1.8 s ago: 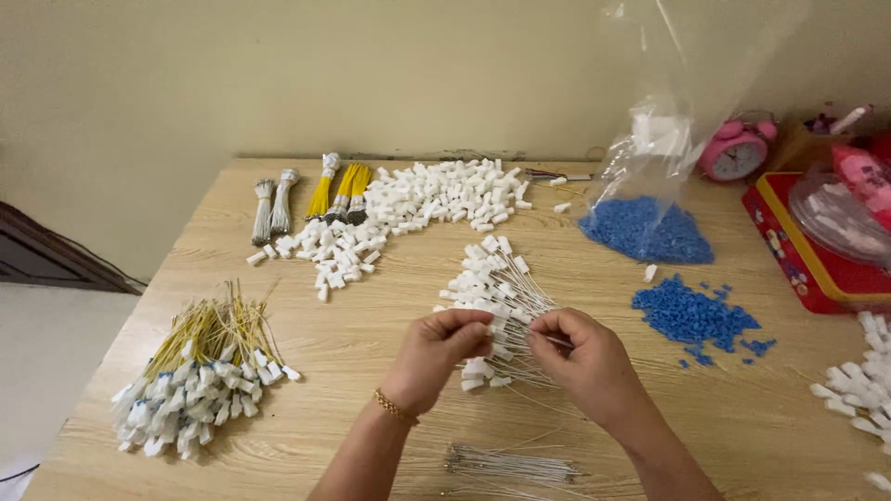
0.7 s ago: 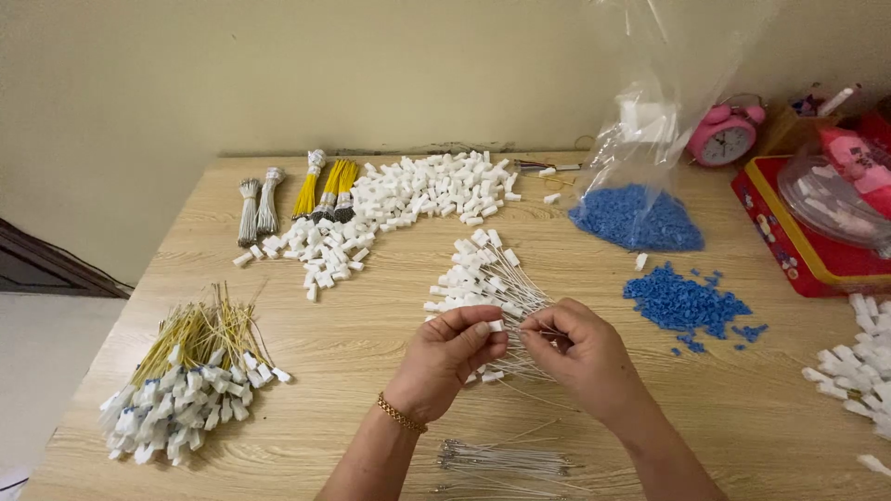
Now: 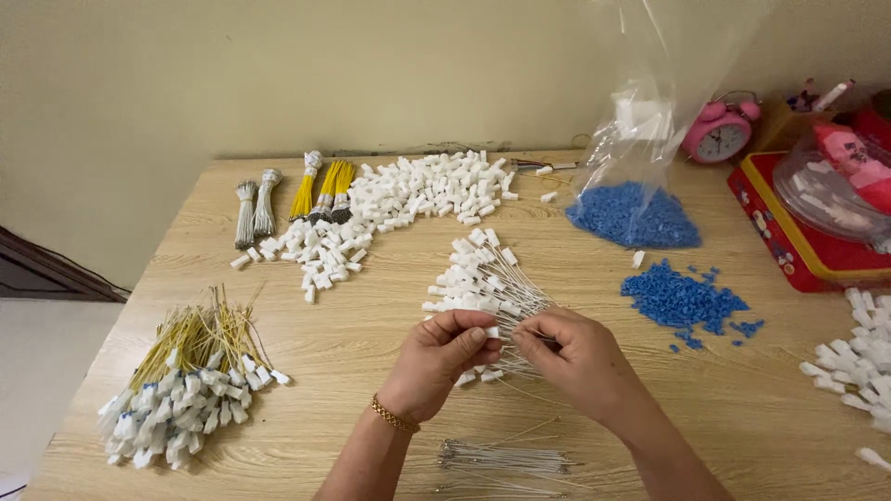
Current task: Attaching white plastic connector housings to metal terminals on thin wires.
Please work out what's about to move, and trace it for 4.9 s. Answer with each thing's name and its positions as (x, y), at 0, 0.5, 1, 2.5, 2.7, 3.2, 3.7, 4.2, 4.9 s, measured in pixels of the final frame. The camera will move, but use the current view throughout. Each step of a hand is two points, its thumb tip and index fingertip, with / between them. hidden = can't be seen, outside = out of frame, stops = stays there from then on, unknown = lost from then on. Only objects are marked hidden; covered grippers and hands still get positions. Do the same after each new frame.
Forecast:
white plastic connector housing: hidden hidden hidden (417, 303) (461, 316) (487, 327) (489, 340) (492, 340) hidden
left hand: (478, 331)/(490, 321) (480, 329)/(493, 320) (481, 327)/(492, 319) (408, 307)/(415, 289) (451, 313)/(462, 300) (489, 341)/(492, 315) (495, 350)/(498, 334) (497, 351)/(501, 335) (405, 290)/(393, 268)

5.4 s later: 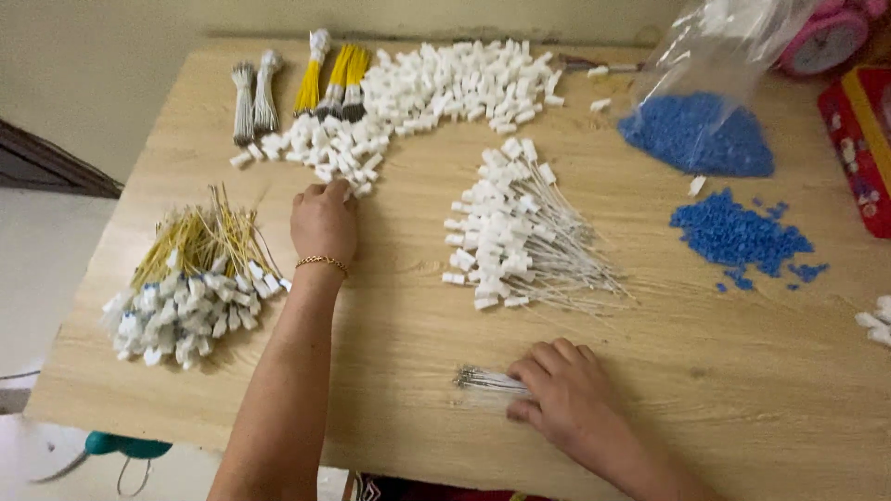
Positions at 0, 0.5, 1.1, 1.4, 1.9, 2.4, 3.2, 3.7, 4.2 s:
white plastic connector housing: hidden hidden (456, 273) (449, 275) (538, 225) (436, 259) (488, 259) (491, 247) (495, 253)
small bunch of thin white wires: hidden (513, 352) (542, 320) (531, 307) (520, 308) (510, 309) (549, 255) (551, 257) (552, 262)
left hand: (348, 206)/(346, 193) (359, 223)/(365, 214) (455, 282)/(460, 262) (452, 283)/(455, 262) (532, 231)/(538, 209) (437, 265)/(444, 249) (474, 258)/(483, 236) (479, 248)/(483, 234) (486, 258)/(488, 243)
right hand: (513, 417)/(512, 374) (529, 366)/(540, 359) (523, 337)/(520, 323) (529, 318)/(534, 329) (522, 307)/(512, 303) (497, 324)/(511, 309) (537, 271)/(527, 261) (534, 270)/(535, 256) (533, 275)/(539, 259)

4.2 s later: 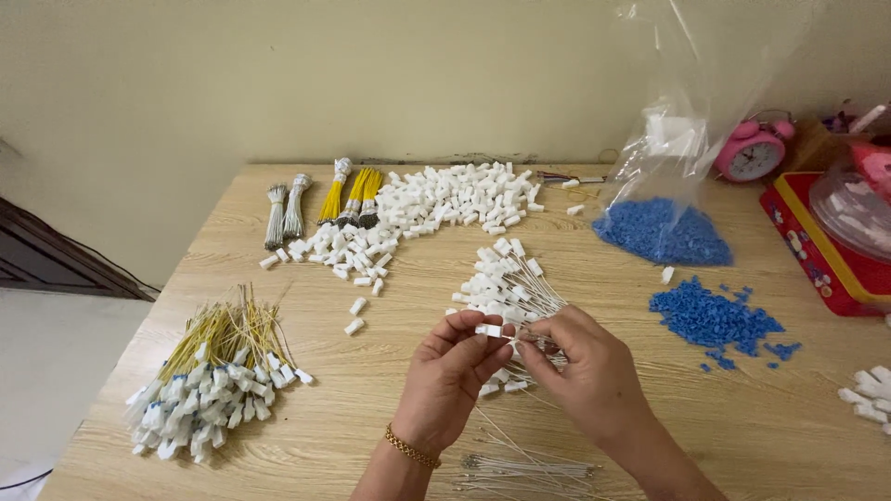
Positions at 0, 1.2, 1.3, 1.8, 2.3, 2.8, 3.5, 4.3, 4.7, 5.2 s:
white plastic connector housing: (354, 326) (354, 326) (354, 326) (394, 331) (443, 337) (505, 345) (499, 336) (511, 338) hidden hidden
white plastic connector housing: (358, 305) (358, 305) (358, 305) (358, 305) (358, 305) (358, 305) (358, 305) (358, 305) (358, 305) (421, 318)
left hand: (481, 335)/(482, 321) (475, 331)/(473, 317) (431, 323)/(427, 307) (367, 324)/(366, 319) (506, 345)/(511, 338) (494, 329)/(504, 328) (477, 322)/(491, 319) (493, 327)/(502, 326) (428, 301)/(410, 283) (377, 306)/(373, 299)
right hand: (523, 349)/(527, 335) (518, 341)/(517, 332) (522, 332)/(519, 326) (526, 333)/(527, 335) (528, 352)/(529, 350) (531, 350)/(529, 346) (527, 350)/(535, 348) (524, 348)/(526, 344) (527, 331)/(523, 326) (537, 336)/(536, 335)

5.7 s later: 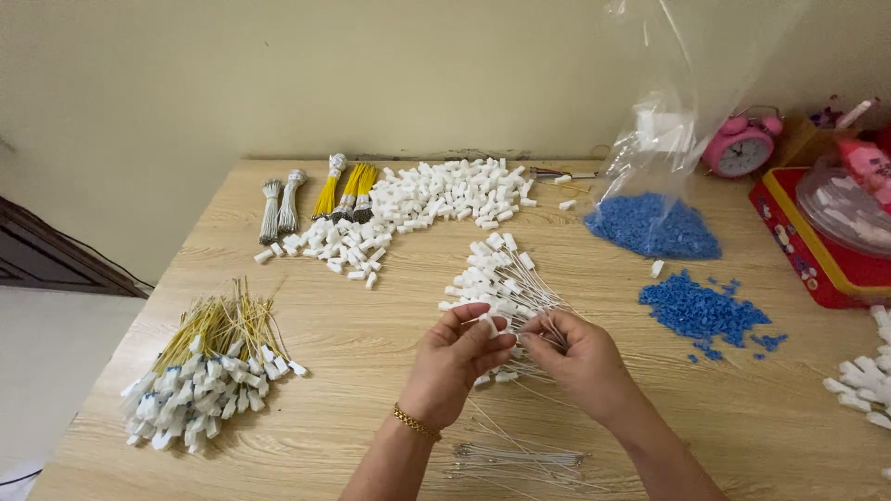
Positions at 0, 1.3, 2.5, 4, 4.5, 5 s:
left hand: (488, 325)/(490, 310) (489, 322)/(496, 315) (376, 285)/(377, 274) (494, 327)/(496, 319) (501, 323)/(502, 319) (381, 280)/(369, 269)
right hand: (528, 340)/(526, 335) (523, 345)/(527, 333) (542, 333)/(539, 328) (534, 351)/(533, 340) (527, 343)/(532, 334) (531, 322)/(527, 315)

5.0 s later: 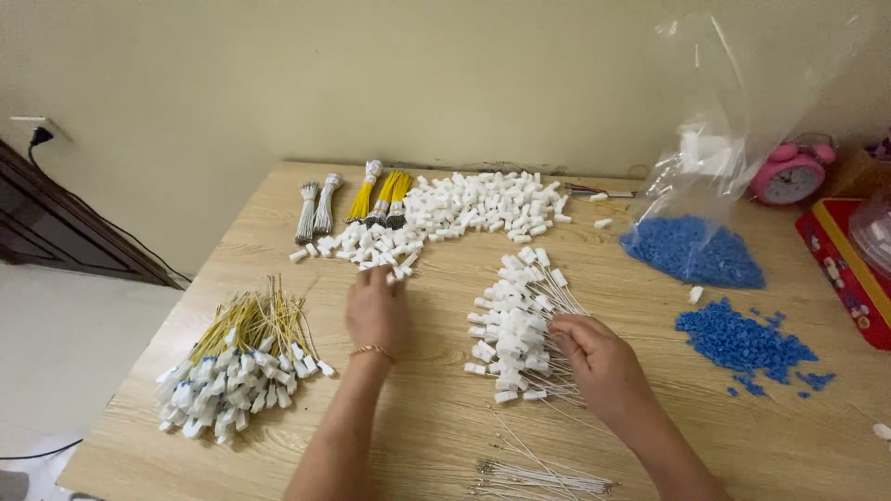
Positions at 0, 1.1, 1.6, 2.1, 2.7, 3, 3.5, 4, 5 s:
white plastic connector housing: hidden (522, 329) (526, 340) (536, 344) (538, 343) (537, 343) hidden hidden hidden
small bunch of thin white wires: (560, 335) (573, 354) (575, 354) (571, 357) (573, 355) (572, 351) (561, 348) (557, 336) (581, 377)
left hand: (406, 283)/(395, 272) (521, 340)/(523, 323) (512, 331)/(517, 329) (522, 333)/(525, 336) (527, 337)/(524, 334) (523, 335)/(524, 334) (528, 339)/(525, 337) (414, 276)/(398, 262) (430, 316)/(427, 308)
right hand: (554, 335)/(550, 327) (560, 359)/(554, 349) (560, 356)/(559, 349) (553, 359)/(555, 354) (558, 354)/(561, 353) (558, 355)/(562, 353) (551, 352)/(555, 348) (559, 339)/(553, 332) (568, 382)/(563, 370)

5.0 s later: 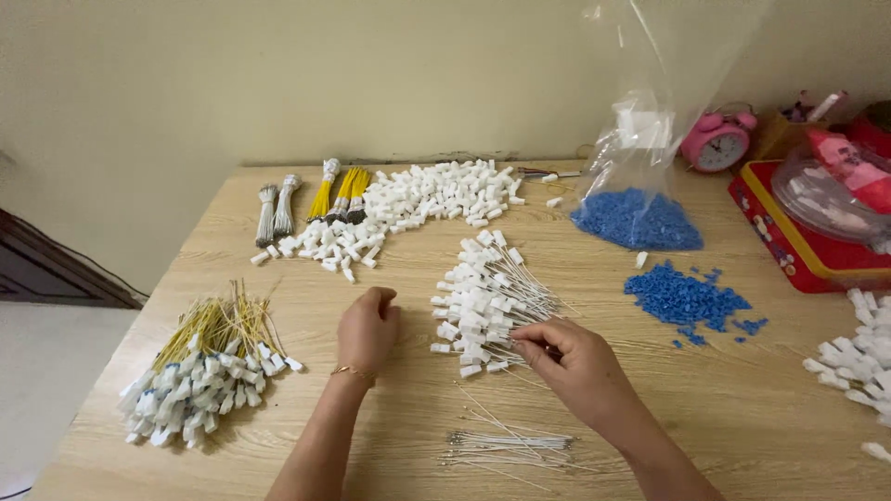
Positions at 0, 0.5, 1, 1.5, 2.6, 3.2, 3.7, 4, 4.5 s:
small bunch of thin white wires: (532, 344) (526, 343) (516, 346) (514, 342) (498, 326) hidden hidden hidden hidden
bundle of thin white wires: (508, 444) (508, 444) (508, 444) (508, 444) (508, 444) (494, 447) (499, 434) (516, 390) (510, 414)
left hand: (393, 305)/(390, 298) (476, 341)/(487, 329) (469, 342)/(482, 334) (470, 338)/(483, 330) (468, 320)/(477, 314) (408, 398)/(409, 370) (424, 431)/(426, 399) (418, 431)/(419, 399) (497, 491)/(490, 462)
right hand: (520, 349)/(516, 340) (517, 348)/(518, 341) (510, 351)/(509, 338) (513, 347)/(517, 339) (492, 330)/(501, 329) (502, 484)/(508, 430) (521, 440)/(525, 428) (529, 415)/(538, 408) (518, 432)/(521, 409)

